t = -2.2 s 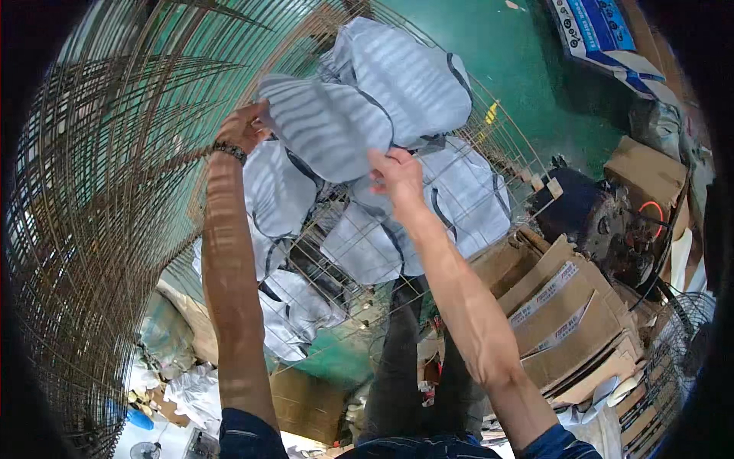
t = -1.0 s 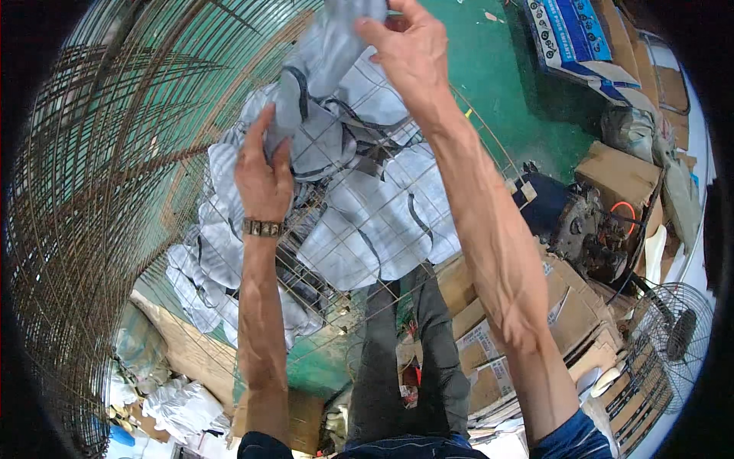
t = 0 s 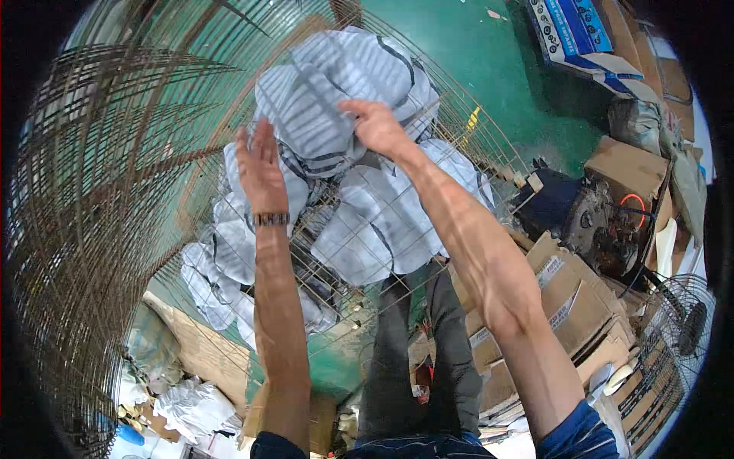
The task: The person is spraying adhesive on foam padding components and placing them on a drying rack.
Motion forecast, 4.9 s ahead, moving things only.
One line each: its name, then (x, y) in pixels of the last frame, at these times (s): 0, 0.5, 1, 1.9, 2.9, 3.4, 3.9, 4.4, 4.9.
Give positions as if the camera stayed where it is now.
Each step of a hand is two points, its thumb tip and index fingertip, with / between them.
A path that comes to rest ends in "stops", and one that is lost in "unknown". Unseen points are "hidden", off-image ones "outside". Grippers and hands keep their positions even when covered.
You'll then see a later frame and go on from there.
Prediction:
pair of gray padded seat covers: hidden hidden (620, 418) (597, 416) (646, 422) outside (231, 376) (359, 243) (357, 238)
gray padded seat cover: hidden hidden (585, 445) (569, 454) (641, 411) (644, 336) (643, 259) (453, 169) (451, 172)
left hand: (237, 149)/(249, 124) (286, 328)/(422, 204) (606, 426)/(612, 360) (590, 400)/(587, 378) (606, 382)/(611, 355) (250, 421)/(252, 388) (210, 394)/(206, 355) (365, 272)/(371, 262) (367, 274)/(376, 267)
right hand: (362, 124)/(341, 105) (447, 271)/(439, 263) (509, 359)/(505, 349) (534, 439)/(530, 438) (651, 398)/(657, 381) (697, 315)/(703, 277) (694, 263)/(694, 212) (472, 195)/(494, 163) (453, 212)/(460, 184)

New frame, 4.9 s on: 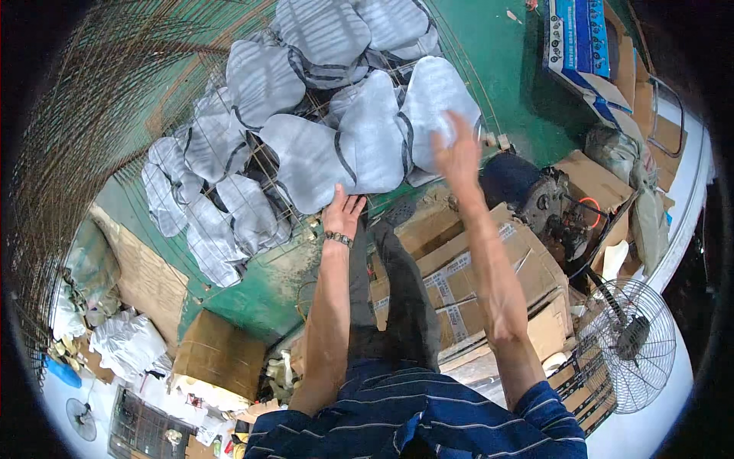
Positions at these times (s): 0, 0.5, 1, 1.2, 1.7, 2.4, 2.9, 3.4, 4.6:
pair of gray padded seat covers: hidden hidden hidden hidden hidden (327, 424) (327, 424) (323, 421) (284, 418)
gray padded seat cover: hidden hidden hidden hidden hidden (290, 414) (290, 414) (290, 414) (230, 413)
left hand: (337, 185)/(344, 186) (338, 183)/(345, 190) (325, 224)/(328, 229) (329, 214)/(331, 218) (367, 260)/(366, 252) (429, 425)/(430, 413) (341, 442)/(335, 433) (319, 419)/(315, 406) (302, 442)/(295, 434)
right hand: (435, 138)/(447, 117) (357, 183)/(345, 167) (356, 176)/(355, 147) (361, 183)/(369, 157) (407, 277)/(408, 260) (344, 385)/(349, 377) (288, 396)/(290, 390) (274, 396)/(275, 389) (223, 404)/(222, 398)

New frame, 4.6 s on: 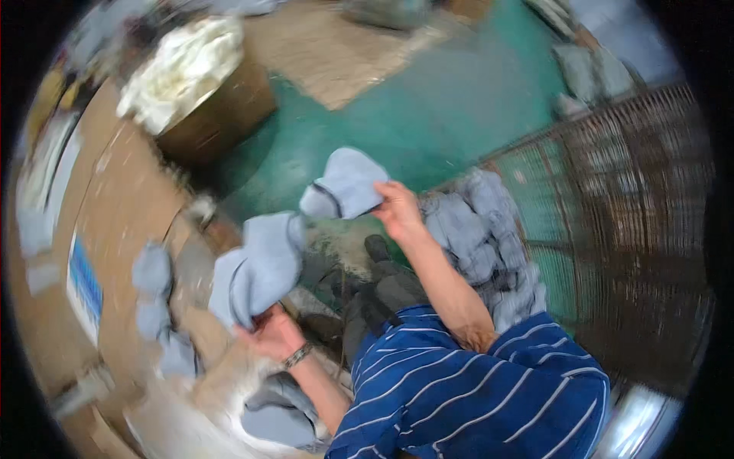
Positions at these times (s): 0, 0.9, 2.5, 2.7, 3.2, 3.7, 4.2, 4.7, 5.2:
pair of gray padded seat covers: (258, 270) (436, 201) (486, 183) stops
gray padded seat cover: (347, 184) (525, 281) (499, 200) (525, 243) stops
pair of gray padded seat covers: (164, 336) (164, 336) (164, 336) (164, 336) (151, 348) (151, 347) (150, 345) (86, 326) (337, 159)
gray padded seat cover: (153, 270) (153, 270) (153, 270) (153, 270) (153, 270) (139, 280) (129, 291) (120, 243) (419, 182)
left hand: (233, 326)/(235, 301) (467, 207)/(486, 217) (342, 251)/(345, 249) (306, 249)/(313, 245) (161, 356)/(174, 343) (155, 340)/(169, 343) (149, 334)/(159, 338) (93, 342)/(93, 338) (332, 173)/(323, 168)
right hand: (377, 183)/(375, 181) (544, 304)/(541, 301) (501, 233)/(505, 225) (485, 223)/(486, 221) (206, 257)/(209, 251) (149, 263)/(155, 256) (131, 282)/(133, 273) (115, 229)/(119, 221) (453, 185)/(455, 186)

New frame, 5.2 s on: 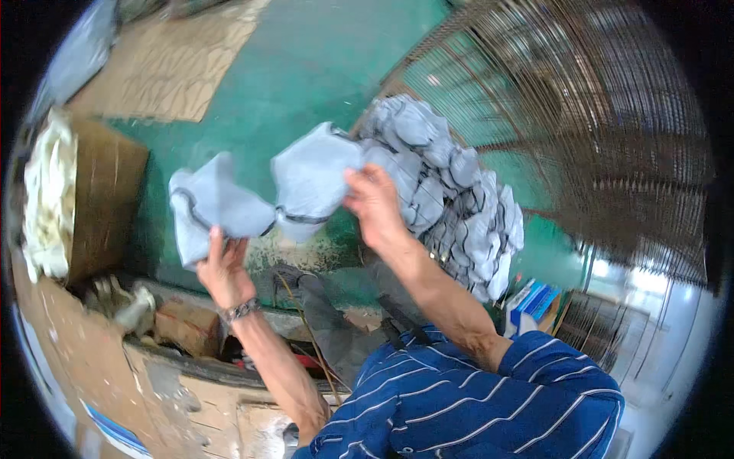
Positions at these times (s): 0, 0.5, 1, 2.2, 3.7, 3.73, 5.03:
pair of gray padded seat covers: (216, 209) (409, 153) (386, 175) (390, 172) stops
gray padded seat cover: (313, 178) (446, 196) (437, 206) stops
hinged wire rack shelf: hidden hidden hidden hidden (499, 112) (499, 112) (556, 138)
left hand: (216, 231)/(209, 222) (396, 189)/(379, 187) (381, 210)/(357, 209) (391, 203)/(367, 202) (397, 193)/(386, 199) (401, 191)/(389, 197) (355, 240)/(349, 240)
right hand: (348, 171)/(353, 165) (460, 230)/(457, 233) (438, 254)/(440, 262) (400, 176)/(391, 180) (392, 177)/(382, 177) (391, 176)/(382, 176) (593, 190)/(605, 184)

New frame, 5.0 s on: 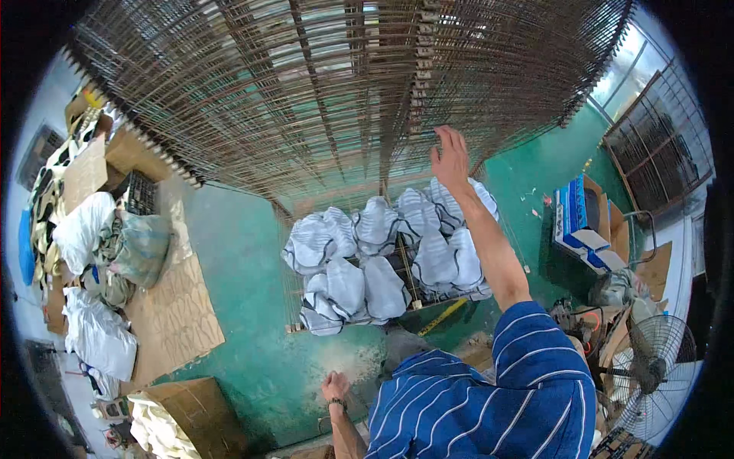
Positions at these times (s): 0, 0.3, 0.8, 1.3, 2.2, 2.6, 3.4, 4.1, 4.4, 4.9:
hinged wire rack shelf: (384, 143) (381, 154) (390, 214) (386, 260) hidden hidden (439, 245) stops
left hand: (332, 372)/(334, 372) (351, 412)/(357, 411) (368, 419)/(373, 419) (344, 439)/(343, 435) outside (456, 444)/(463, 438) (482, 449)/(459, 451) (482, 441)/(464, 442) (482, 439)/(466, 442) outside
right hand: (438, 150)/(438, 129) (438, 166)/(438, 141) (445, 253)/(448, 230) (422, 331)/(418, 317) (318, 419)/(319, 417) (348, 435)/(348, 433) outside outside outside outside

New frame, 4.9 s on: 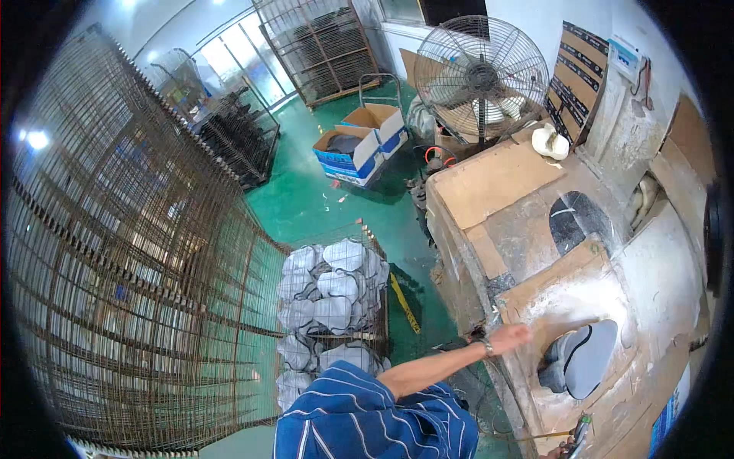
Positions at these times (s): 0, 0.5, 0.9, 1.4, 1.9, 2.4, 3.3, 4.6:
metal spray gun with hose: (578, 436) outside outside (592, 424) outside hidden outside (494, 432)
left hand: (531, 338)/(531, 334) (544, 397)/(589, 366) (556, 386)/(594, 354) (553, 388)/(589, 353) (549, 384)/(589, 349) (547, 374)/(587, 344) (528, 373)/(553, 341) (471, 328)/(472, 324)
right hand: (562, 450)/(570, 442) outside outside (569, 449)/(576, 441) outside outside outside outside

